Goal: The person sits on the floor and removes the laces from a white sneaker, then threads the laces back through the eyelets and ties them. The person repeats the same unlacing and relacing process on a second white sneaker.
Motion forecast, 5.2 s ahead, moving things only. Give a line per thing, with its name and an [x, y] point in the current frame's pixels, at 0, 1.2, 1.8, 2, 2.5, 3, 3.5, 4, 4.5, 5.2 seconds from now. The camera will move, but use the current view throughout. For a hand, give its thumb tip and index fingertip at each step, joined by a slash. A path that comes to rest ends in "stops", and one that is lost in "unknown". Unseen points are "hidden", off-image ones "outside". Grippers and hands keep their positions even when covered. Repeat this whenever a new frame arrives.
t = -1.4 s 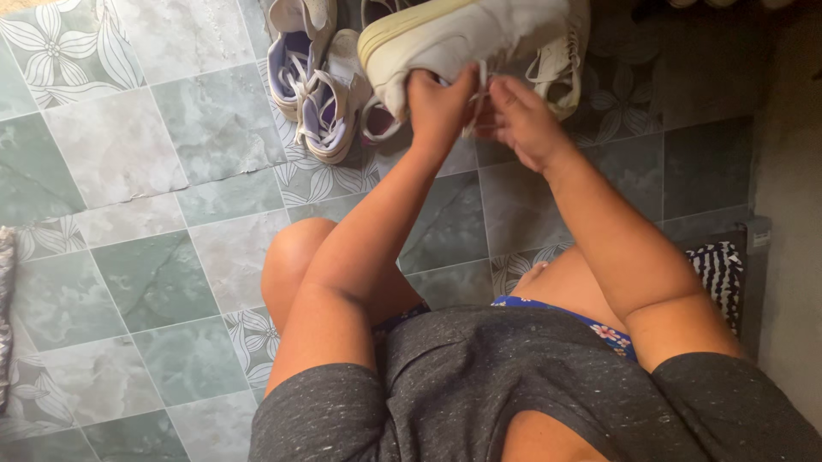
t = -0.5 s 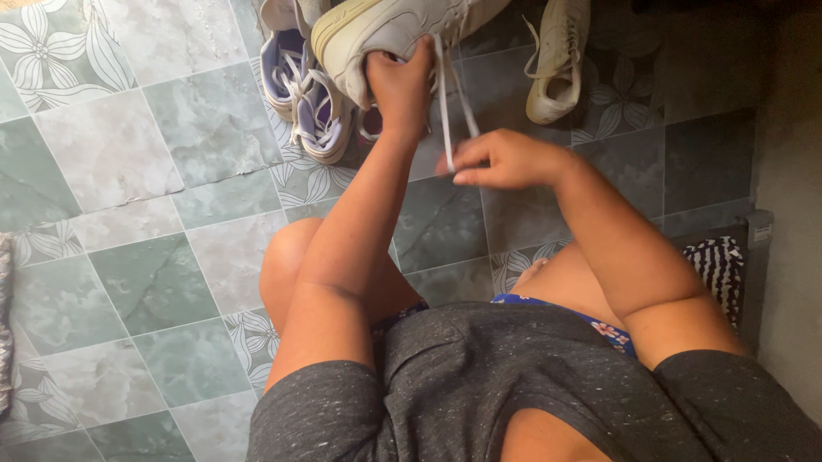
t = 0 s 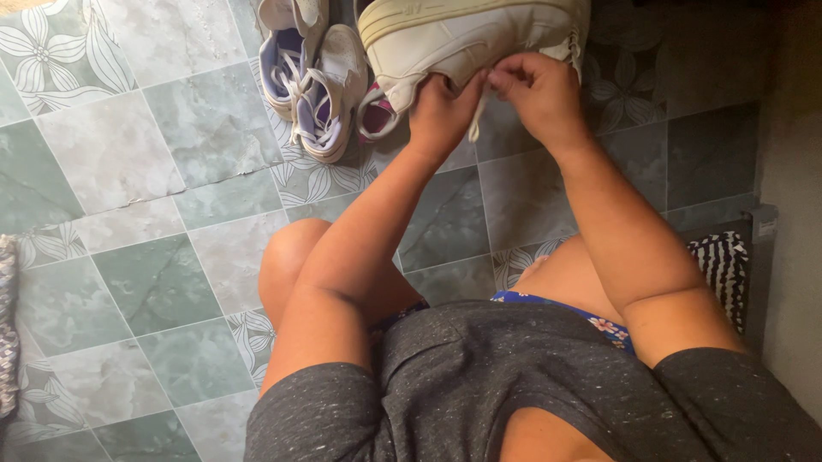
white sneaker with yellowish sole: [465, 38] [473, 25] [500, 97] [470, 104] [473, 99] [483, 73] [478, 82] [468, 87] [475, 70] [480, 76]
white shoelace: [479, 109] [543, 88] [587, 92] [604, 83] [590, 33] [470, 104] [465, 120] [474, 104] [473, 118] [493, 91]
left hand: [486, 75]/[470, 74] [489, 68]/[460, 73] [495, 93]/[462, 69] [474, 88]/[446, 73] [462, 74]/[444, 81] [463, 62]/[464, 78] [473, 78]/[468, 83] [478, 82]/[469, 84] [478, 90]/[467, 80] [483, 94]/[467, 73]
right hand: [493, 77]/[499, 72] [569, 94]/[570, 107] [679, 20]/[648, 52] [736, 5]/[707, 38] outside/[700, 16] [485, 122]/[482, 101] [484, 118]/[493, 105] [478, 123]/[489, 109] [485, 130]/[493, 117] [472, 149]/[493, 139]

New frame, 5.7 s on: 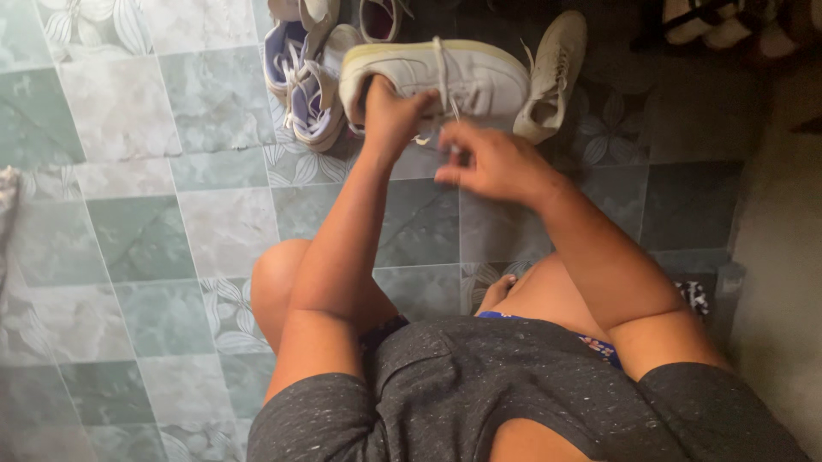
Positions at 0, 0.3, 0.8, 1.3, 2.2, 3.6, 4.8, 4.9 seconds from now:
white sneaker with yellowish sole: [434, 81] [430, 83] [398, 65] [399, 51] outside outside outside [354, 1]
white shoelace: [450, 103] [453, 112] [438, 101] [425, 127] [424, 93] [391, 46] [374, 44] [375, 41]
left hand: [434, 91]/[420, 73] [432, 96]/[416, 81] [398, 73]/[376, 80] [389, 73]/[374, 59] outside [336, 28]/[335, 7] [346, 53]/[340, 25] [352, 54]/[345, 29]
right hand: [445, 176]/[451, 153] [452, 173]/[448, 166] [464, 148]/[451, 127] [450, 203]/[425, 191] [464, 186]/[469, 178] [409, 59]/[421, 50] [384, 49]/[399, 33] [385, 42]/[400, 27]

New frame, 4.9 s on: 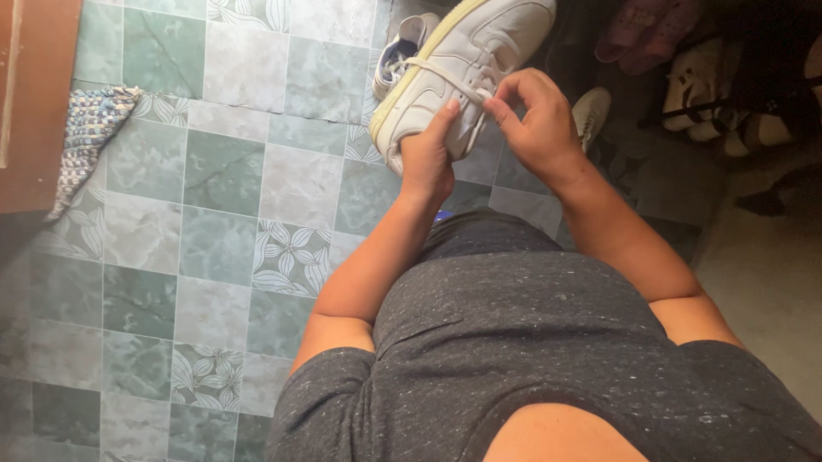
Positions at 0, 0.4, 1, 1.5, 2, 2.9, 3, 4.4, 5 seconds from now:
white sneaker with yellowish sole: [462, 67] [467, 65] [452, 72] [473, 75] [511, 72] [507, 80] [511, 82] [442, 67] [476, 81]
white shoelace: [478, 100] [486, 98] [452, 101] [491, 104] [520, 105] [529, 149] [535, 151] [510, 145] [495, 119]
left hand: [451, 105]/[444, 85] [462, 108]/[453, 83] [429, 97]/[434, 88] [458, 106]/[450, 83] [464, 103]/[467, 86] [471, 104]/[468, 82] [475, 109]/[470, 86] [441, 87]/[431, 71] [486, 121]/[479, 104]
right hand: [486, 103]/[501, 95] [497, 97]/[501, 79] [521, 132]/[527, 127] [501, 117]/[505, 109] [571, 108]/[545, 133] [587, 203]/[554, 208] [611, 191]/[552, 202] [549, 238]/[524, 198] [506, 109]/[509, 117]

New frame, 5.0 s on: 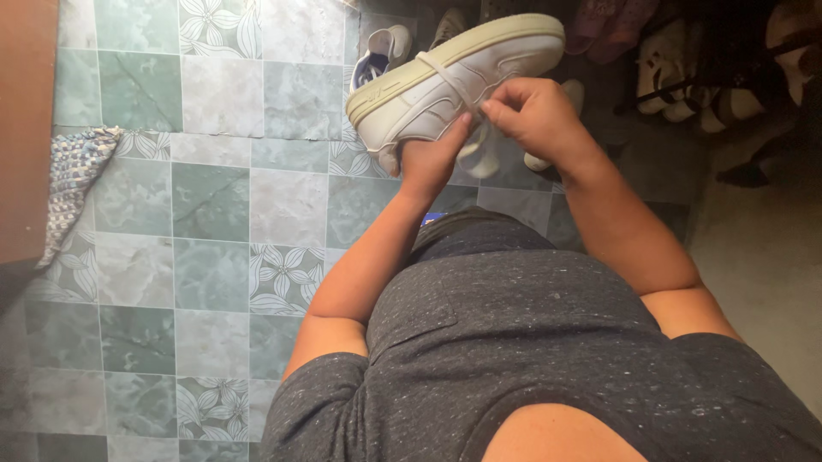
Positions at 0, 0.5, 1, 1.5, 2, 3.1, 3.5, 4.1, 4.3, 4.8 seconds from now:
white sneaker with yellowish sole: [453, 80] [423, 71] [452, 60] [449, 59] [445, 62] [430, 62] [423, 61] [374, 54] [383, 53] [370, 53]
white shoelace: [475, 115] [477, 102] [470, 100] [473, 98] [478, 87] [467, 89] [473, 89] [459, 103] [497, 75] [464, 115]
left hand: [467, 119]/[459, 102] [414, 97]/[399, 78] [438, 98]/[429, 73] [441, 101]/[430, 71] [442, 99]/[424, 78] [409, 89]/[414, 82] [405, 86]/[412, 79] [359, 78]/[372, 72] [366, 76]/[378, 69] [353, 76]/[365, 70]
right hand: [485, 105]/[489, 113] [509, 141]/[513, 147] [474, 112]/[488, 107] [485, 94]/[496, 83] [497, 91]/[496, 94] [487, 105]/[494, 130] [518, 123]/[499, 135] [522, 150]/[515, 160] [574, 121]/[553, 97] [521, 151]/[514, 138]

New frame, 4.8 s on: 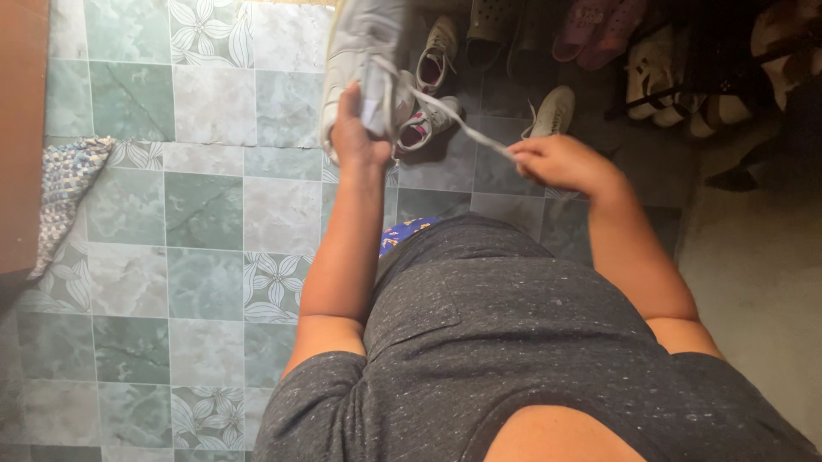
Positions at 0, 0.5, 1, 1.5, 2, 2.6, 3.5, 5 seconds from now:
white sneaker with yellowish sole: [367, 64] [437, 75] [458, 79] [440, 76] [433, 69] [416, 71] [362, 68] [403, 70]
white shoelace: [460, 123] [461, 91] [474, 96] [469, 101] [471, 88] [468, 103] [455, 98] [447, 132]
left hand: [350, 86]/[362, 81] [435, 103]/[422, 87] [428, 102]/[433, 96] [434, 102]/[418, 84] [416, 96]/[410, 82] [400, 92]/[393, 80] [354, 79]/[346, 70] [391, 96]/[384, 82]
right hand: [516, 158]/[509, 145] [468, 82]/[473, 71] [492, 105]/[495, 97] [472, 96]/[478, 93] [494, 92]/[490, 83] [515, 127]/[495, 139] [529, 145]/[497, 141] [477, 158]/[473, 143]

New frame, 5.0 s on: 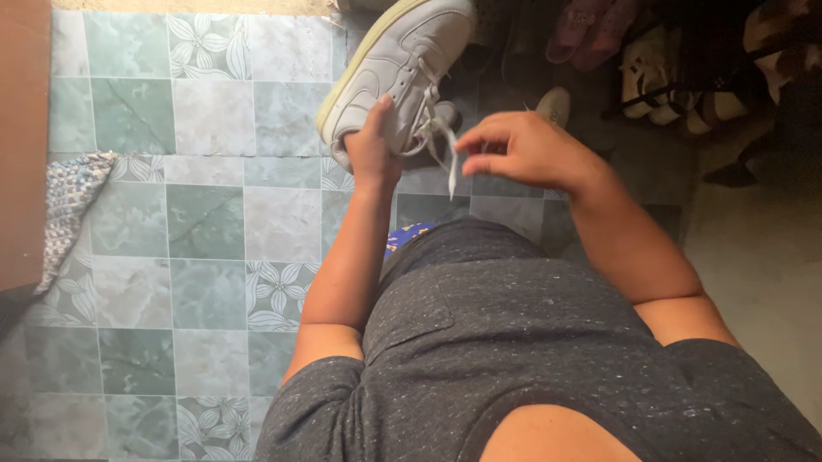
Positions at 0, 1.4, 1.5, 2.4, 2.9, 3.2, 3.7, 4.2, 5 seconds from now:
white sneaker with yellowish sole: [396, 74] [400, 70] [402, 66] [369, 70] [308, 76] [338, 65] [429, 79] [369, 92] [344, 100]
white shoelace: [439, 135] [457, 89] [463, 84] [454, 111] [448, 100] [448, 140] [468, 96] [465, 104] [596, 98]
left hand: [384, 100]/[377, 86] [385, 88]/[373, 76] [387, 86]/[374, 73] [349, 82]/[348, 76] [297, 95]/[311, 89] [326, 86]/[333, 78] [440, 114]/[426, 98] [379, 100]/[368, 96] [360, 103]/[348, 99]
right hand: [470, 160]/[465, 145] [502, 121]/[489, 136] [509, 112]/[490, 131] [558, 172]/[523, 182] [573, 157]/[557, 177] [506, 171]/[499, 150] [459, 95]/[480, 93] [513, 119]/[518, 136] [698, 126]/[728, 104]

